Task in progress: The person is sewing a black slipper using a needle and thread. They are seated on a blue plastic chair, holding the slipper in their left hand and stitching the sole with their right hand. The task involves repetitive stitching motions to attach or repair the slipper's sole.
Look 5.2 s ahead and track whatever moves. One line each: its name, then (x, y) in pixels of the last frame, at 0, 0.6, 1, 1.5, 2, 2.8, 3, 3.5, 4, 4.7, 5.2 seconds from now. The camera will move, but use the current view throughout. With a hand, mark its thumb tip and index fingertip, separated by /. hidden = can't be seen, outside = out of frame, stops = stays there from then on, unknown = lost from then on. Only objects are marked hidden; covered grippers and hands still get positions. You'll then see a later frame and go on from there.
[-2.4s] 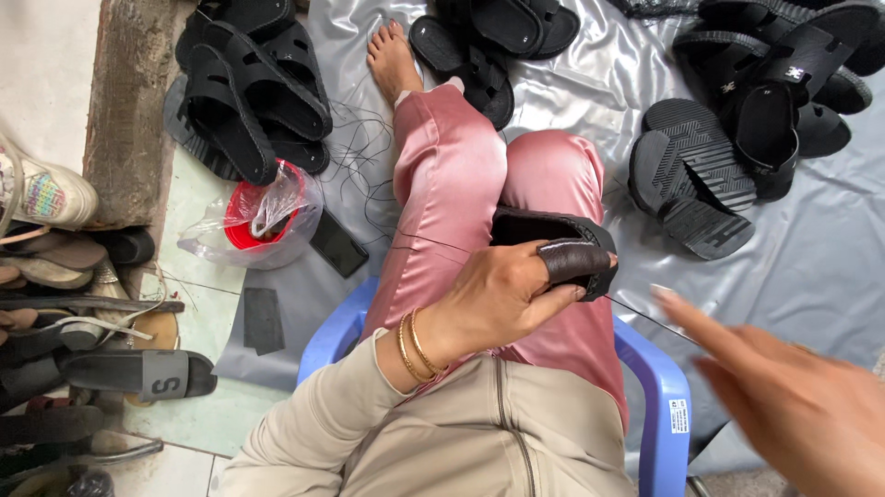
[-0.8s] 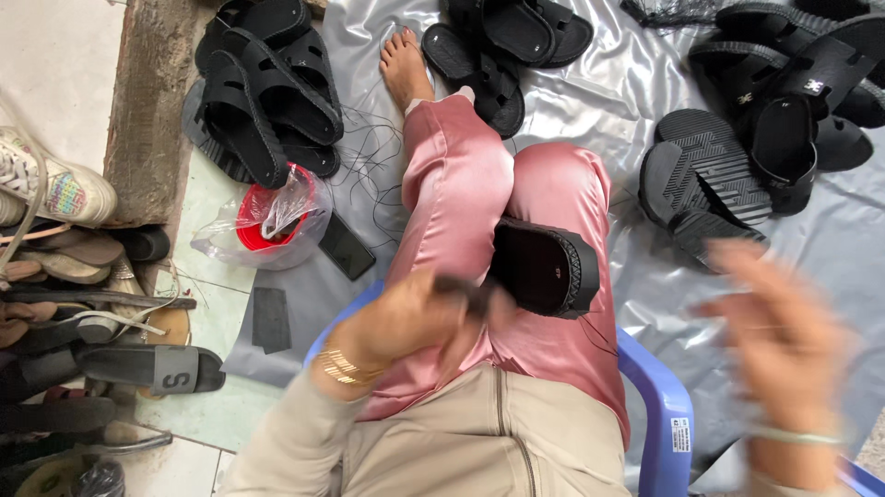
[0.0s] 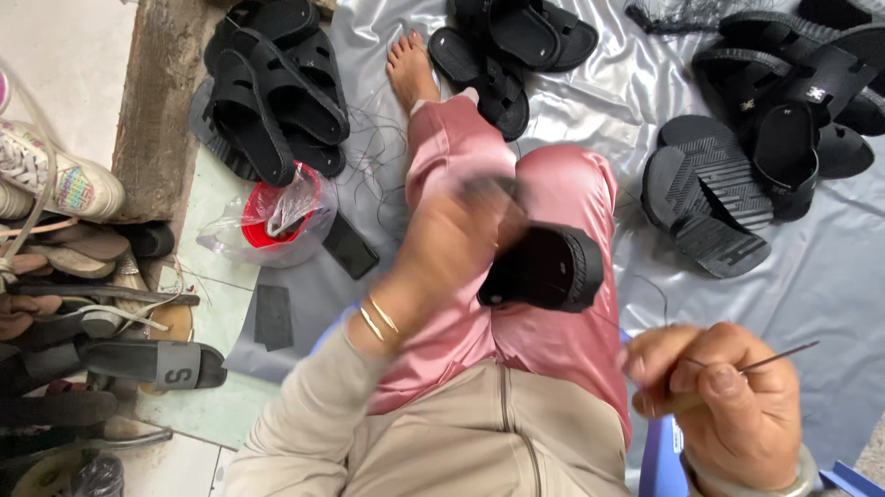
black slipper: (545, 266) (530, 288) (542, 284) (545, 295) (554, 299) (557, 302) (543, 287) (549, 278) (558, 276) (539, 282) (539, 282)
sewing awl needle with wooden handle: (705, 384) (639, 321) (611, 294) (648, 367) (656, 365) (592, 340) (578, 334) hidden hidden (674, 421) (663, 393)
black thread: (650, 290) (375, 176) (365, 198) (408, 269) (410, 267) (405, 268) (409, 273) (425, 271) (432, 277) (506, 284) (453, 241)
left hand: (481, 219)/(485, 213) (216, 233)/(212, 230) (497, 338)/(471, 339) (538, 352)/(537, 262) (555, 346)/(558, 261) (564, 340)/(564, 266) (535, 349)/(515, 297) (538, 340)/(545, 322) (557, 367)/(578, 301) (475, 257)/(460, 265) (570, 418)/(584, 400)
right hand: (713, 370)/(687, 394) (560, 301)/(559, 264) (576, 297)/(580, 257) (636, 385)/(596, 334) (637, 385)/(602, 330) (606, 361)/(594, 307) (602, 369)/(593, 317) (608, 350)/(587, 312) (632, 391)/(601, 326) (659, 431)/(638, 413) (600, 389)/(565, 382)

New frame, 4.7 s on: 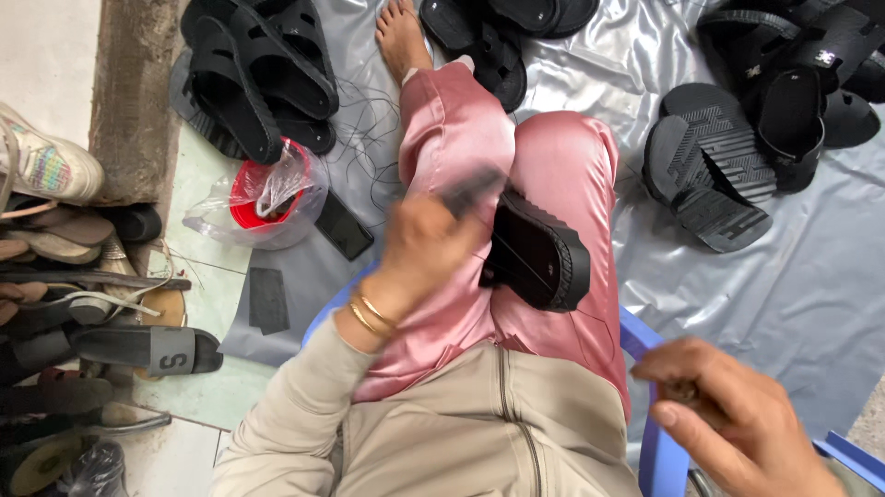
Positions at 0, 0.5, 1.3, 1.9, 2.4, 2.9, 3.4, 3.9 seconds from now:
black slipper: (539, 254) (539, 254) (539, 254) (539, 254) (539, 254) (560, 267) (559, 274) (549, 249)
sewing awl needle with wooden handle: (680, 391) (669, 363) (653, 320) (720, 347) (691, 334) (670, 324) (626, 311) (585, 298)
black thread: (505, 255) (448, 208) (504, 234) (474, 235) (427, 243) (404, 246) (405, 251) (404, 257)
left hand: (472, 228)/(456, 237) (575, 390)/(589, 372) (432, 140)/(451, 159) (475, 180)/(479, 170) (318, 211)/(283, 220) (562, 309)/(554, 227) (558, 316)/(557, 240) (533, 312)/(538, 300)
right hand: (665, 401)/(643, 384) (605, 360)/(568, 354) (614, 304)/(609, 302) (719, 324)/(702, 351) (641, 357)/(605, 292) (671, 363)/(617, 288) (601, 332)/(598, 295) (619, 323)/(594, 281)

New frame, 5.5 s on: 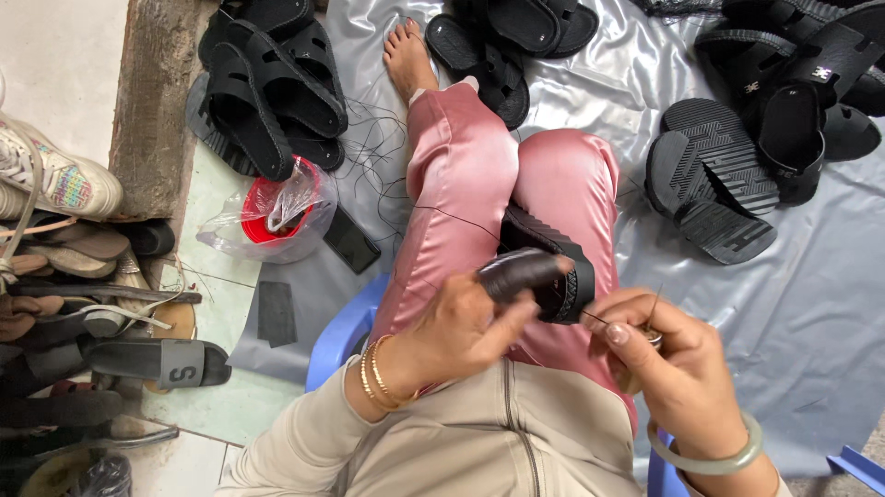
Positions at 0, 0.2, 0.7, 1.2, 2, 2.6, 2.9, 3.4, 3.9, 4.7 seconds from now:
black slipper: (550, 255) (541, 262) (541, 262) (541, 262) (541, 262) (556, 276) (561, 278) (548, 300) (541, 275) (551, 264)
sewing awl needle with wooden handle: (644, 338) (622, 406) (620, 377) (618, 345) (649, 330) (668, 320) (669, 329) hidden hidden hidden
black thread: (456, 218) (458, 217) (599, 321) (492, 235) (440, 253) (415, 243) (422, 244) (423, 261) (444, 286) (433, 284)
left hand: (534, 303)/(561, 264) (601, 381)/(637, 336) (475, 335)/(469, 345) (396, 117)/(414, 126) (381, 259)/(339, 272) (569, 318)/(561, 239) (576, 317)/(570, 243) (561, 348)/(558, 281) (530, 397)/(528, 380) (569, 333)/(590, 289)
right hand: (613, 328)/(599, 337) (616, 375)/(567, 368) unknown

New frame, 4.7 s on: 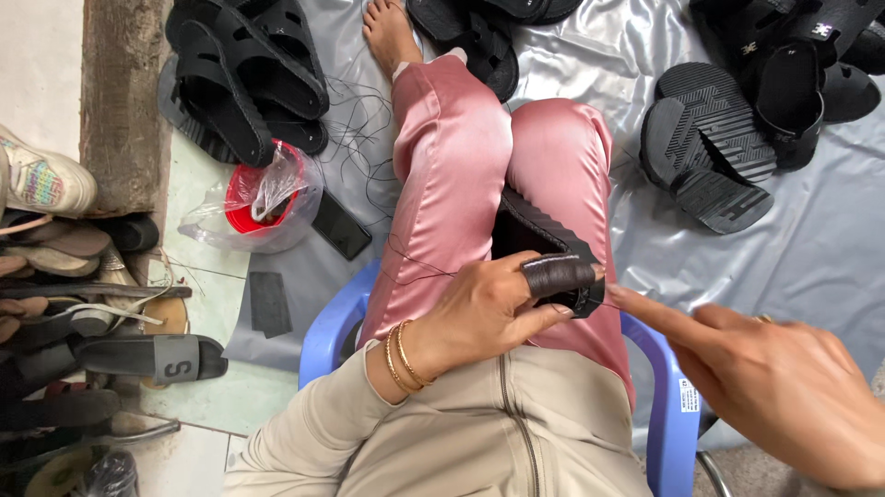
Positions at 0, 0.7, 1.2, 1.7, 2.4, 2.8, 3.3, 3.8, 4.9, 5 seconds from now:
black slipper: (545, 243) (538, 252) (538, 252) (538, 252) (538, 252) (538, 252) (560, 259) (533, 241) (539, 255) (541, 255)
sewing awl needle with wooden handle: hidden hidden (617, 385) (634, 381) (656, 374) (643, 350) (629, 325) hidden (654, 314) (654, 318)
black thread: (422, 269) (491, 248) (449, 221) (602, 310) (461, 219) (596, 267) (756, 323) (730, 331) (407, 258) (407, 258)
left hand: (566, 313)/(587, 267) (468, 208)/(441, 187) (593, 362)/(610, 335) (439, 348)/(460, 349) (374, 94)/(395, 116) (498, 287)/(458, 203) (532, 286)/(569, 232) (490, 305)/(504, 314) (559, 320)/(555, 230) (562, 318)/(560, 232)
right hand: (675, 360)/(624, 291) (662, 358)/(641, 345) (614, 353)/(570, 332) unknown

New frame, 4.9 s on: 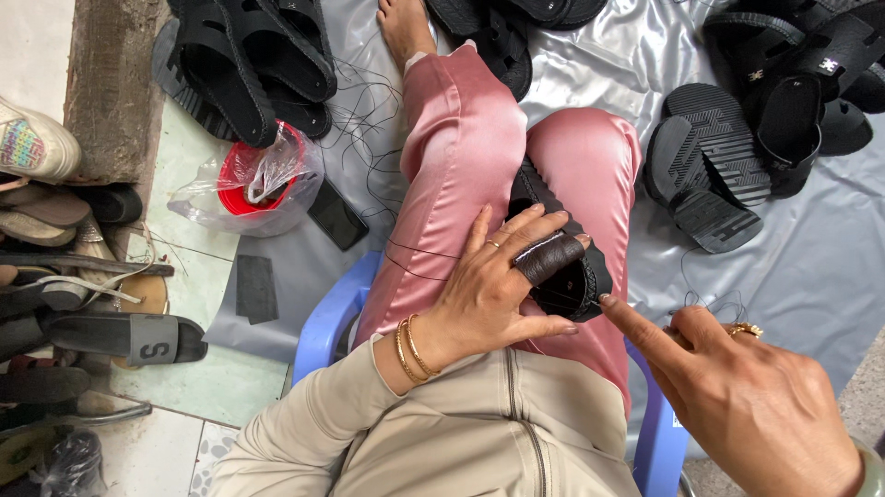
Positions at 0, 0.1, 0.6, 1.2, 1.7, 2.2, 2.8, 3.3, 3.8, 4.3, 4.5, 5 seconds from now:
black slipper: (560, 265) (562, 265) (564, 272) (552, 255) (551, 261) (544, 253) (548, 262) stops
sewing awl needle with wooden handle: (672, 333) (670, 336) hidden hidden (573, 319) hidden hidden (698, 419) (675, 390) (655, 365) (648, 356) (650, 399)
black thread: (422, 255) (422, 255) (422, 255) (744, 332) (414, 274) (729, 331) (423, 293) (484, 256) (465, 235) (601, 338) (739, 326) (472, 226)
left hand: (574, 332)/(581, 241) (576, 330)/(585, 244) (572, 320)/(583, 253) (533, 391)/(535, 384) (518, 330)/(500, 343) (555, 341)/(561, 301) (567, 337)/(585, 306) (467, 219)/(463, 203) (599, 437)/(632, 394) (476, 383)/(466, 382) (505, 248)/(514, 273) (401, 85)/(422, 111)
right hand: (662, 359)/(617, 304) (673, 365)/(619, 307) (626, 333)/(605, 307) (606, 351)/(592, 317) (613, 348)/(595, 316) (602, 347)/(590, 316) (701, 415)/(656, 344) (659, 440)/(656, 410) (614, 416)/(564, 355) (796, 317)/(799, 305) (624, 346)/(620, 310) (678, 352)/(681, 383)

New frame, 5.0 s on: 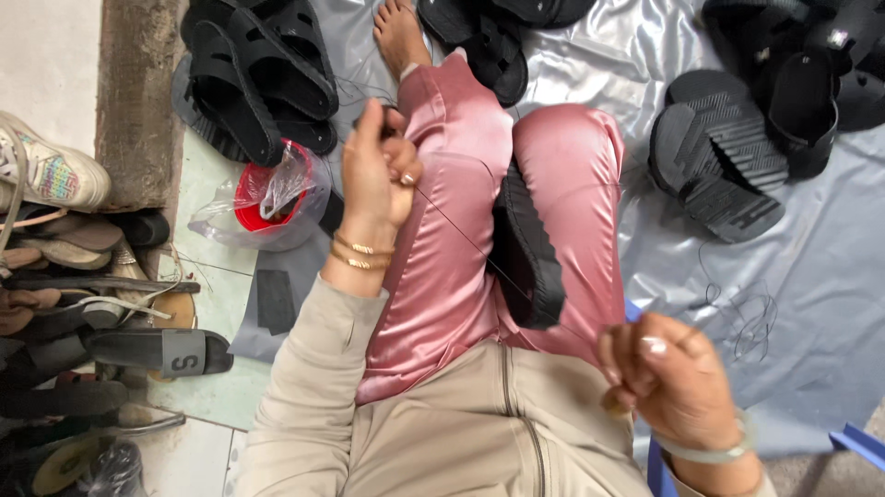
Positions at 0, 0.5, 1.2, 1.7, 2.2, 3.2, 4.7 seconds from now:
black slipper: (526, 248) (526, 248) (537, 205) (520, 220) (519, 210) (512, 224) (530, 225)
sewing awl needle with wooden handle: (622, 393) (668, 271) (594, 240) (581, 273) (569, 304) (562, 304) hidden
black thread: (456, 232) (361, 146) (760, 330) (433, 258) (406, 244) (396, 256) (410, 273)
left hand: (376, 105)/(398, 127) (246, 184)/(262, 184) (542, 334)/(535, 313) (370, 251)/(331, 204) (547, 323)/(548, 249) (523, 311)/(510, 278) (548, 315)/(570, 273)
right hand: (645, 345)/(655, 377) (619, 260)/(609, 243) (560, 245)/(552, 203) (628, 316)/(608, 271) (618, 361)/(590, 301) (596, 344)/(578, 301) (630, 348)/(589, 291)

